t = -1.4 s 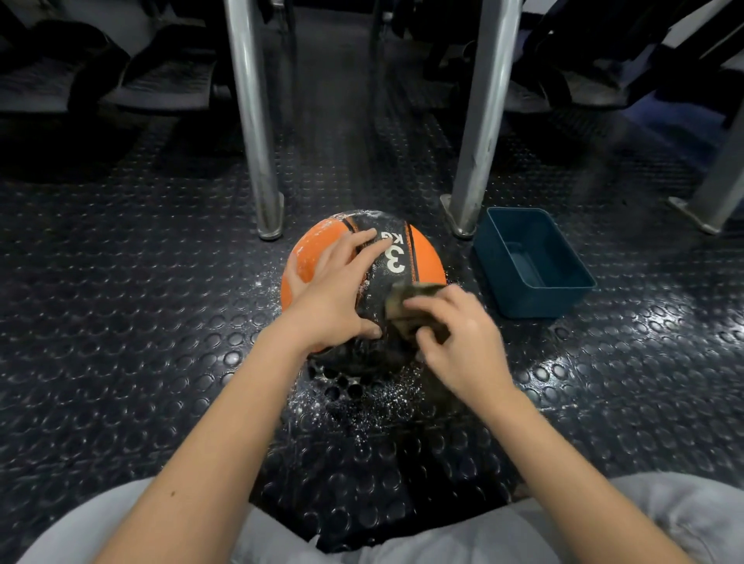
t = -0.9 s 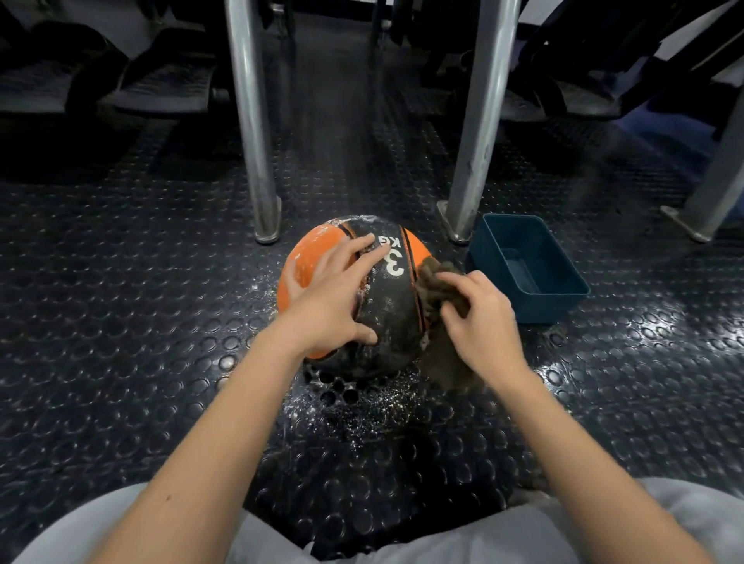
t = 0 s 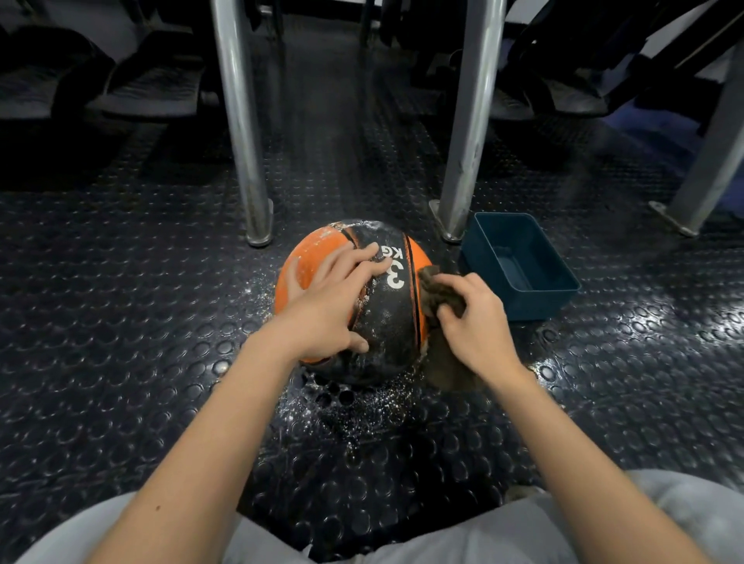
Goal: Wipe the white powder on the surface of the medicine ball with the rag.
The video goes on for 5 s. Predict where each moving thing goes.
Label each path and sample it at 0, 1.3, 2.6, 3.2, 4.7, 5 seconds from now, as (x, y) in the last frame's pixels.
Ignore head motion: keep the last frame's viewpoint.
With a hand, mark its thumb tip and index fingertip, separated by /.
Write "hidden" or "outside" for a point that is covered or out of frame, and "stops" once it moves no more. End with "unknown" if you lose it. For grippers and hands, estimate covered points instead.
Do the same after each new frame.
orange and black medicine ball: (356, 300) (354, 320) (364, 322) (364, 327) (365, 320) (367, 321)
dark olive rag: (444, 326) (451, 341) (436, 343) (442, 344) (427, 369) (428, 344)
left hand: (374, 345)/(394, 259) (367, 292)/(382, 259) (406, 338)/(379, 265) (404, 349)/(381, 274) (398, 334)/(367, 247) (406, 344)/(378, 254)
right hand: (443, 302)/(430, 272) (436, 291)/(433, 275) (431, 296)/(422, 286) (435, 294)/(426, 286) (439, 359)/(425, 335) (431, 322)/(417, 298)

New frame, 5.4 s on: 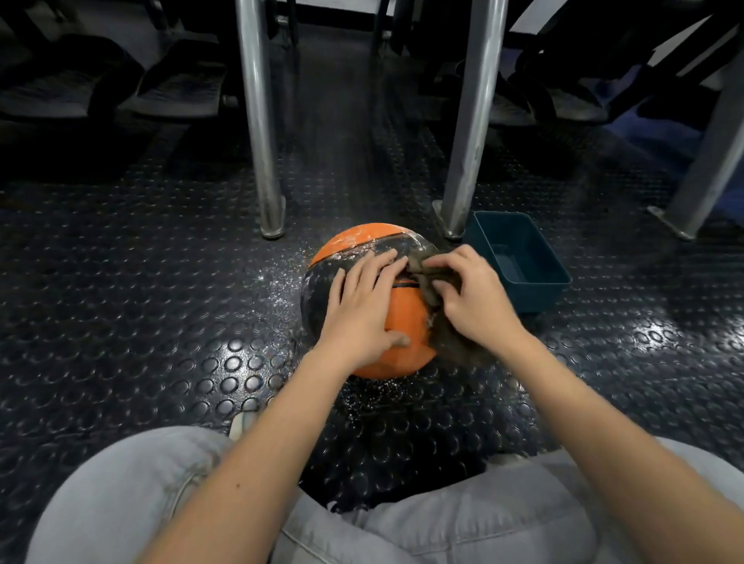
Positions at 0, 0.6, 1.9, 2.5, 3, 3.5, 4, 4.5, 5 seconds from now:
dark olive rag: (444, 314) (419, 321) (433, 331) (441, 329) (448, 322) (405, 344) (431, 326) (429, 320) (444, 322)
left hand: (413, 333)/(403, 249) (408, 315)/(377, 235) (409, 324)/(379, 244) (413, 325)/(380, 244) (407, 305)/(388, 247) (403, 342)/(387, 251) (403, 349)/(387, 253) (407, 342)/(391, 249) (410, 345)/(391, 250)
right hand: (437, 277)/(423, 263) (416, 300)/(403, 285) (430, 293)/(418, 279) (440, 293)/(432, 277) (444, 283)/(434, 267) (393, 304)/(386, 285) (419, 277)/(412, 264) (418, 272)/(409, 260) (434, 273)/(428, 260)

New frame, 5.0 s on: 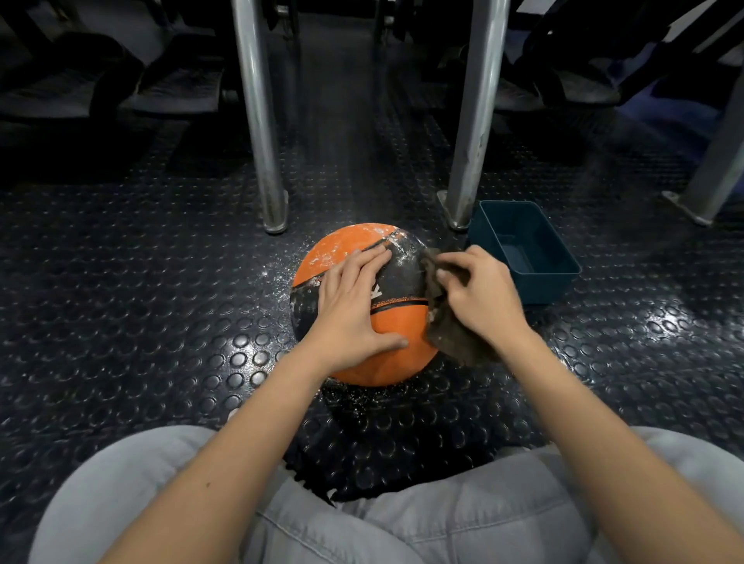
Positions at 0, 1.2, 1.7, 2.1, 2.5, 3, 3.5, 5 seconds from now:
orange and black medicine ball: (369, 305) (366, 302) (366, 296) (353, 281) (359, 285) (350, 284) (356, 282) (346, 282)
dark olive rag: (449, 316) (440, 323) (445, 324) (431, 293) (438, 277) (412, 310) (420, 314) (438, 330)
left hand: (413, 340)/(392, 244) (399, 311)/(388, 247) (386, 291)/(382, 235) (348, 266)/(368, 232) (398, 281)/(386, 244) (334, 271)/(353, 230) (380, 267)/(378, 240) (369, 261)/(365, 233)
right hand: (437, 266)/(431, 253) (416, 291)/(409, 266) (431, 290)/(423, 273) (427, 277)/(425, 246) (439, 267)/(433, 239) (408, 287)/(402, 268) (415, 291)/(411, 272) (437, 296)/(436, 279)

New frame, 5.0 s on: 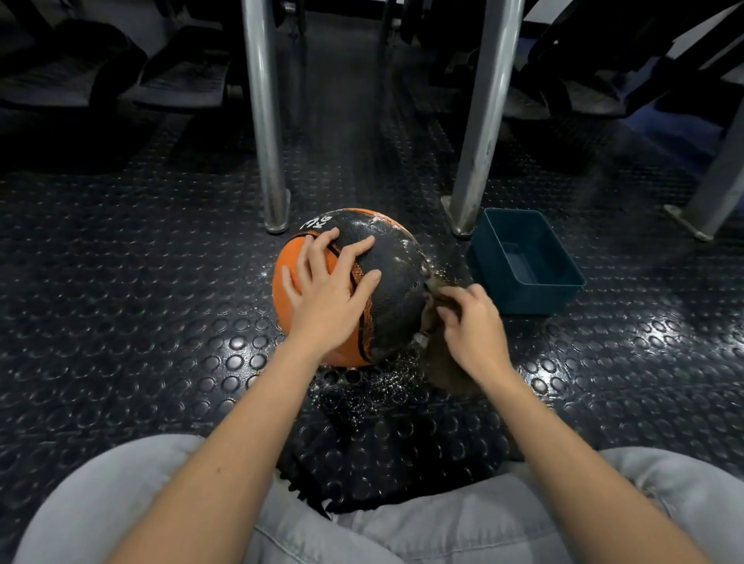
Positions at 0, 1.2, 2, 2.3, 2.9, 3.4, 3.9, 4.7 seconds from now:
dark olive rag: (442, 340) (402, 316) (377, 385) (407, 304) (393, 380) (422, 321) (413, 322) (408, 342)
left hand: (374, 268)/(371, 238) (360, 262)/(351, 230) (360, 252)/(352, 223) (360, 257)/(349, 220) (375, 274)/(369, 228) (378, 272)/(372, 228) (371, 272)/(367, 226) (368, 277)/(367, 231)
right hand: (442, 305)/(440, 286) (401, 285)/(402, 267) (370, 380)/(365, 366) (410, 273)/(409, 256) (388, 354)/(380, 342) (425, 281)/(422, 265) (421, 289)/(417, 273) (411, 304)/(407, 287)

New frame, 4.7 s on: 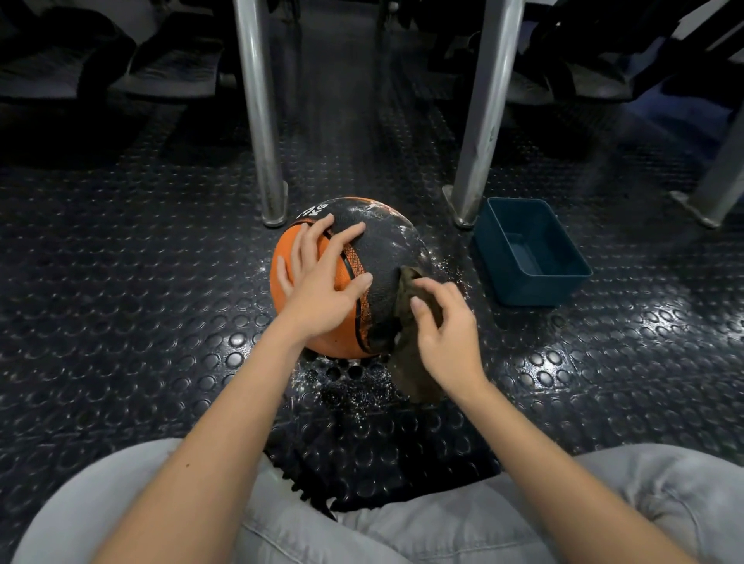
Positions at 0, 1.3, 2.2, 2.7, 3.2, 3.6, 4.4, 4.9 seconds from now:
orange and black medicine ball: (350, 277) (366, 290) stops
dark olive rag: (412, 337) (452, 342) (431, 283) (438, 281) (425, 298) (431, 300) (446, 300) (458, 306)
left hand: (369, 271)/(367, 223) (384, 296)/(376, 250) (386, 290)/(376, 218) (388, 294)/(380, 224) (385, 293)/(379, 221) (385, 293)/(379, 219) (382, 300)/(376, 222) (374, 298)/(371, 223)
right hand: (414, 299)/(410, 281) (449, 317)/(442, 295) (436, 251)/(422, 231) (439, 242)/(427, 221) (429, 263)/(417, 239) (426, 252)/(415, 232) (444, 254)/(431, 238) (458, 263)/(447, 248)

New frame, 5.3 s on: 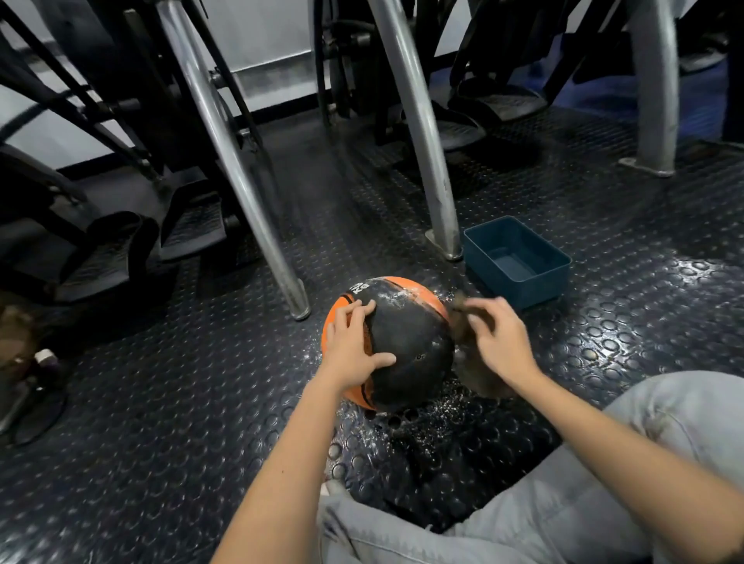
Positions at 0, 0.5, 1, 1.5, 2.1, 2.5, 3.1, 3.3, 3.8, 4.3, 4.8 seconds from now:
dark olive rag: (471, 349) (438, 347) (417, 354) (433, 364) (457, 382) (465, 398) (437, 365) (423, 363) (440, 383) (423, 370) (429, 366)
left hand: (395, 352)/(371, 299) (384, 355)/(360, 303) (383, 354)/(358, 302) (382, 356)/(356, 304) (381, 356)/(355, 304) (387, 349)/(360, 301) (391, 330)/(349, 307) (391, 329)/(349, 306) (401, 319)/(361, 298) (392, 324)/(351, 301) (392, 319)/(352, 297)
right hand: (474, 320)/(467, 308) (433, 319)/(426, 306) (413, 332)/(407, 322) (436, 349)/(429, 336) (460, 367)/(451, 353) (463, 379)/(455, 366) (438, 342)/(430, 331) (425, 348)/(417, 338) (442, 364)/(434, 350) (424, 357)/(418, 345) (426, 338)/(421, 327)

